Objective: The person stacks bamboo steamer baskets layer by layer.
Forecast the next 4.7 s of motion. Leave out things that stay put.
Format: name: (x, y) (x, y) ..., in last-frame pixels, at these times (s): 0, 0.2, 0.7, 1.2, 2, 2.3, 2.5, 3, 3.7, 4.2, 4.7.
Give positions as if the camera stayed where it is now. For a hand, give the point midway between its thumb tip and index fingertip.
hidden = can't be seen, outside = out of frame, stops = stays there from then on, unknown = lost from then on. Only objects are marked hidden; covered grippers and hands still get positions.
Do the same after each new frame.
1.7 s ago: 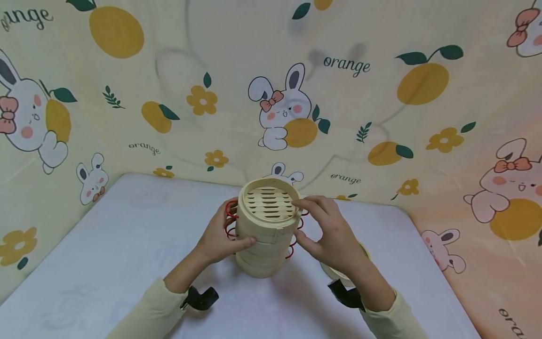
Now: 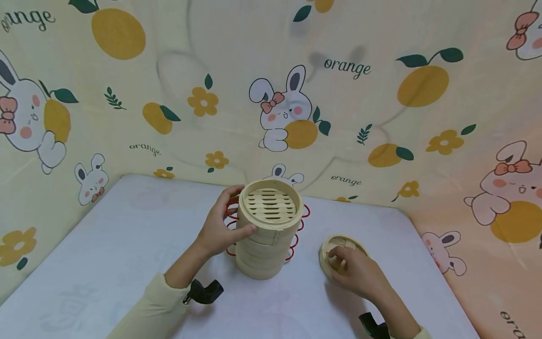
round bamboo steamer lid: (344, 257) (344, 257) (345, 258) (345, 257) (346, 252) (343, 242) (342, 233) (340, 219) (336, 198) (329, 186) (307, 183)
right hand: (336, 265) (338, 270) (341, 273) (340, 274) (342, 262) (342, 254) (344, 246) (343, 234) (343, 215) (337, 206) (319, 204)

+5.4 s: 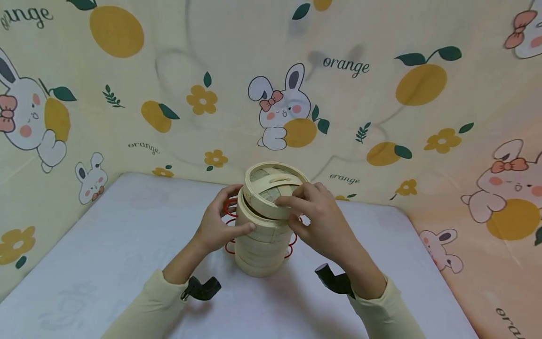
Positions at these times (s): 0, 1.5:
right hand: (289, 211) (281, 218)

